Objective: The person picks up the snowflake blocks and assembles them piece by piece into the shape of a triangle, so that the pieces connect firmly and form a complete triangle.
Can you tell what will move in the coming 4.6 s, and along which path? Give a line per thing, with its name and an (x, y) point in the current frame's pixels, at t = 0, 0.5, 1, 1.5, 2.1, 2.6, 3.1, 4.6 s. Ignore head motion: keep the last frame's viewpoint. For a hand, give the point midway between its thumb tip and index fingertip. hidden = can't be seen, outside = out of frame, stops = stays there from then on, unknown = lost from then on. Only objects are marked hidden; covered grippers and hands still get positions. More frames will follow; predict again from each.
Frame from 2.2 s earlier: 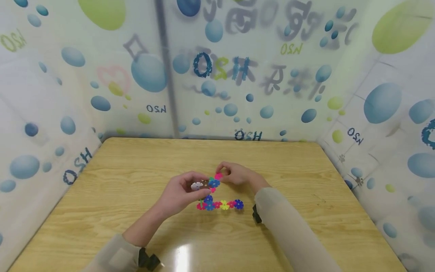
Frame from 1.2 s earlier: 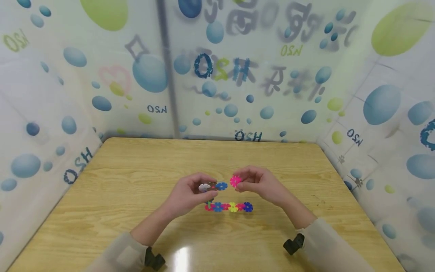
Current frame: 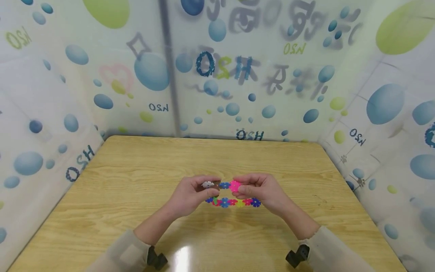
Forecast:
multicolored snowflake block chain: (220, 202) (220, 202) (220, 202) (215, 204) (207, 203) (204, 204) (204, 206) (208, 207)
bright pink snowflake block: (235, 186) (235, 187) (233, 188) (230, 187) (223, 182) (219, 182) (221, 185) (225, 186)
reddish pink snowflake block: (213, 189) (213, 189) (213, 189) (213, 189) (213, 189) (213, 189) hidden (236, 186)
left hand: (216, 186) (216, 186) (216, 187) (212, 187) (205, 184) (201, 183) (202, 186) (207, 187)
right hand: (232, 185) (232, 186) (231, 187) (226, 185) (224, 177) (217, 184) (224, 190) (233, 184)

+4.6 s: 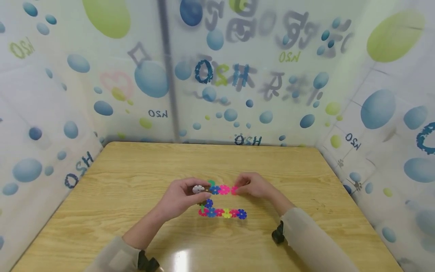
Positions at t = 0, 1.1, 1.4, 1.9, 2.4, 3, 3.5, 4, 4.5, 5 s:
multicolored snowflake block chain: (207, 211) (210, 211) (210, 210) (210, 210) (208, 213) (209, 214) (210, 214) (210, 213) (203, 212) (197, 211)
bright pink snowflake block: (224, 190) (228, 190) (228, 189) (228, 188) (227, 188) (226, 188) (227, 189) (227, 189) (223, 188) (215, 185)
reddish pink snowflake block: (235, 190) (238, 188) (238, 187) (238, 186) (237, 186) (235, 187) (236, 187) (235, 187) (232, 187) (223, 184)
left hand: (206, 191) (211, 192) (213, 192) (217, 192) (220, 189) (220, 190) (221, 190) (221, 190) (216, 190) (208, 188)
right hand: (231, 189) (234, 188) (233, 188) (234, 187) (233, 186) (232, 187) (233, 188) (232, 188) (236, 182) (226, 180)

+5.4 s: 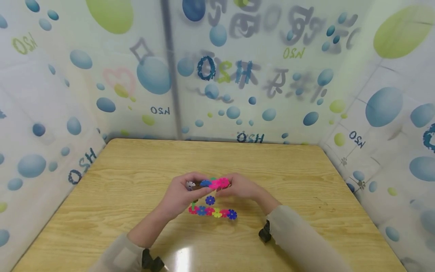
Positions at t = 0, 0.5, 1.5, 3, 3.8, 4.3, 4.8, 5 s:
multicolored snowflake block chain: (197, 209) (197, 211) (202, 211) (208, 211) (208, 194) (217, 189) (222, 189) (225, 192)
bright pink snowflake block: (215, 184) (216, 186) (222, 186) (226, 186) (213, 160) (213, 153) (217, 162) (217, 167)
reddish pink snowflake block: (224, 183) (224, 184) (231, 184) (233, 185) (219, 155) (219, 147) (222, 155) (219, 160)
dark blue snowflake block: (210, 200) (209, 200) (243, 184) (242, 185) (227, 150) (225, 139) (227, 147) (223, 151)
left hand: (208, 186) (209, 188) (215, 189) (218, 186) (207, 164) (208, 156) (210, 164) (211, 168)
right hand: (213, 194) (212, 203) (240, 182) (237, 182) (238, 193) (225, 188) (235, 184) (237, 183)

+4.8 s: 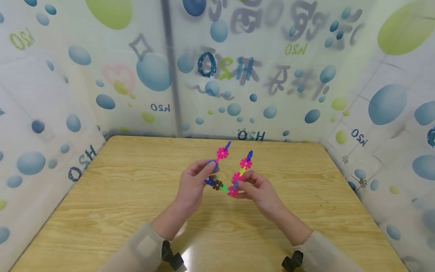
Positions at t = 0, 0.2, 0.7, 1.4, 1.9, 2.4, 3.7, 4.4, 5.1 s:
multicolored snowflake block chain: (222, 187) (225, 190) (226, 194) (225, 197) (224, 197) (216, 195) (224, 203) stops
bright pink snowflake block: (217, 160) (218, 165) (216, 171) hidden hidden hidden hidden hidden hidden
reddish pink snowflake block: (222, 153) (220, 158) (216, 164) (212, 172) (211, 172) (201, 170) (218, 180) (220, 179) (216, 176)
dark blue snowflake block: (228, 145) (224, 150) (218, 154) (212, 163) (211, 164) (201, 163) (222, 174) (224, 174) (218, 169)
left hand: (211, 162) (211, 167) (216, 167) (227, 175) (227, 174) (218, 172) (234, 184) (236, 183) (232, 179)
right hand: (235, 183) (237, 182) (238, 185) (235, 188) (233, 189) (221, 176) (228, 163) (226, 168) (241, 170)

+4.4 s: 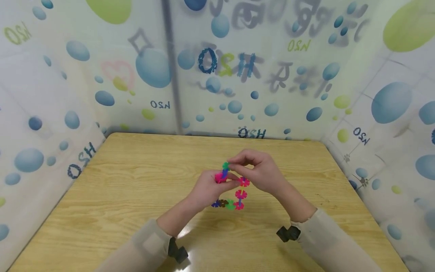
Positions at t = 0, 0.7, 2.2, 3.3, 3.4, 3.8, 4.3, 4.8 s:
multicolored snowflake block chain: (226, 203) (226, 201) (232, 200) (232, 209) (232, 209) (232, 211) (234, 213) (233, 215)
green snowflake block: (226, 166) (221, 161) (231, 168) (236, 165) stops
left hand: (237, 182) (233, 178) (230, 169) (230, 160) stops
right hand: (226, 167) (242, 169) (237, 181) stops

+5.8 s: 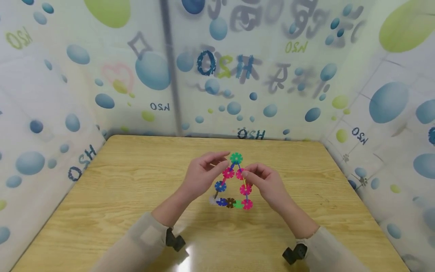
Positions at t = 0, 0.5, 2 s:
multicolored snowflake block chain: (231, 202) (236, 195) (231, 191)
bright pink snowflake block: (224, 180) (230, 172) (224, 169)
reddish pink snowflake block: (228, 173) (234, 165) (227, 163)
dark blue snowflake block: (232, 165) (239, 158) (229, 157)
green snowflake block: (236, 159) (243, 151) (232, 151)
left hand: (225, 160) (220, 176) (216, 176)
right hand: (240, 173) (245, 166) (241, 176)

